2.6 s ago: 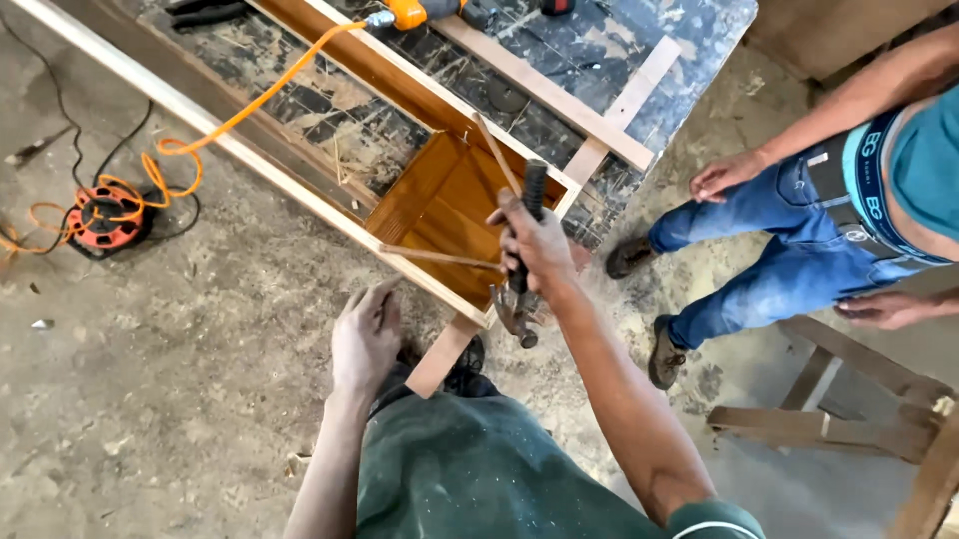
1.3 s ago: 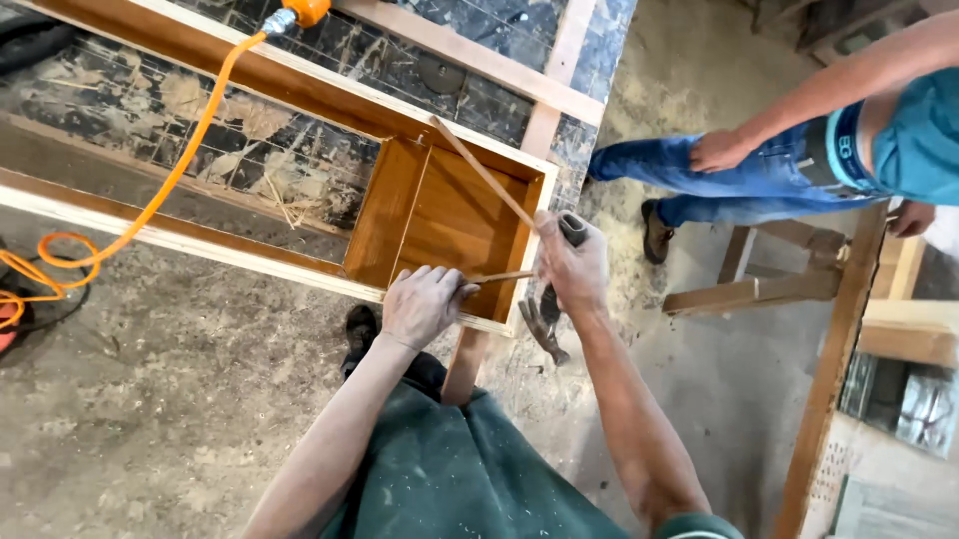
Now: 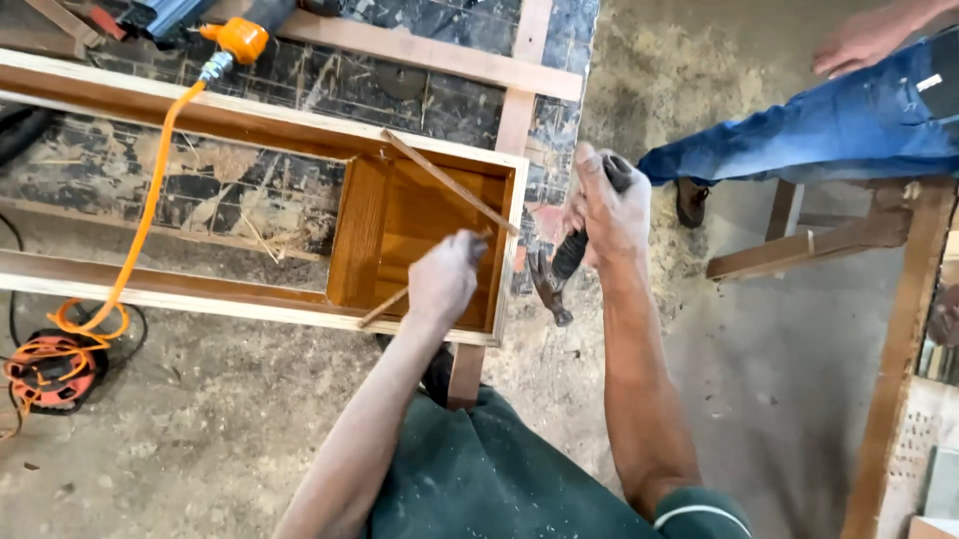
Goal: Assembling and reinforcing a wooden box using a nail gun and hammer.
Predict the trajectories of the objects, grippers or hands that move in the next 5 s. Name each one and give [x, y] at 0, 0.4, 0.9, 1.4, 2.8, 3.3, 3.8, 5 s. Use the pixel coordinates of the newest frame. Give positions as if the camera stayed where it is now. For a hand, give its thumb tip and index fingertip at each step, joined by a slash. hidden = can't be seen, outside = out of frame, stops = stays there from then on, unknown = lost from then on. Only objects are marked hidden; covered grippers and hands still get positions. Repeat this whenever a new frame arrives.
claw hammer with black handle: [571, 250] [545, 202] [420, 170] [467, 208] [481, 233] [554, 213] [612, 176] [531, 200]
thin wooden strip: [423, 280] [381, 211] [395, 246] [385, 262] [393, 252] [393, 252] [393, 252] [393, 240]
thin wooden strip: [451, 183] [451, 183] [451, 183] [451, 183] [451, 183] [451, 183] [433, 180] [431, 199]
left hand: [480, 255]/[478, 249] [384, 200]/[339, 172] [502, 289]/[469, 251] [502, 302]/[484, 271] [502, 298]/[486, 276] [519, 264]/[482, 244] [488, 222]/[469, 221] [401, 283]/[377, 256]
right hand: [587, 149]/[589, 183] [520, 94]/[527, 126] [358, 185]/[395, 194] [394, 203]/[438, 209] [400, 250]/[410, 250] [491, 197]/[519, 203] [637, 86]/[640, 119] [549, 89]/[559, 122]

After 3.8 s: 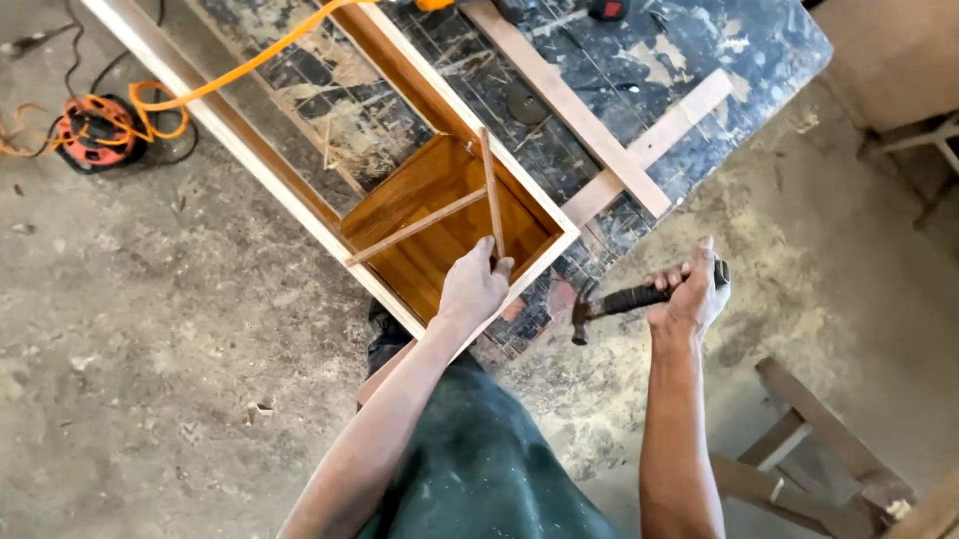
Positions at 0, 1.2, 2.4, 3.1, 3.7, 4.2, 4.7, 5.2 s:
claw hammer with black handle: [637, 296] [539, 256] [502, 255] [451, 316] [505, 281] [474, 380] [579, 300] [657, 241]
left hand: [510, 259]/[496, 248] [404, 253]/[402, 219] [443, 358]/[443, 326] [420, 355]/[426, 322] [421, 367]/[451, 330] [444, 339]/[480, 300] [477, 304]/[495, 303] [495, 90]/[510, 83]
right hand: [706, 239]/[691, 266] [632, 186]/[622, 218] [474, 180]/[490, 225] [366, 338]/[369, 333] [583, 273]/[553, 294] [615, 475]/[551, 482] [688, 324]/[652, 353] [783, 246]/[753, 269]

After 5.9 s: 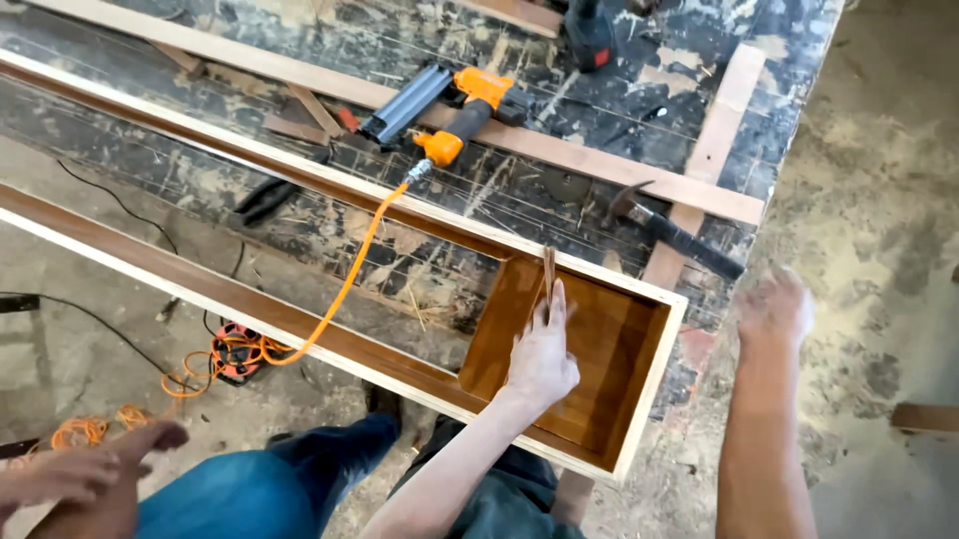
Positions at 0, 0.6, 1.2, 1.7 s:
thin wooden strip: [545, 322] [512, 359] [515, 360] [528, 356]
thin wooden strip: [550, 296] [530, 346] [520, 334] [532, 330]
orange pneumatic nail gun: [457, 114] [457, 114] [417, 100] [695, 398]
left hand: [566, 355]/[548, 279] [553, 340]/[558, 342] [545, 344]/[547, 345] [502, 412]/[502, 354]
right hand: [784, 268]/[779, 271] [487, 149]/[487, 153] [405, 109]/[408, 108] [653, 422]/[690, 395]

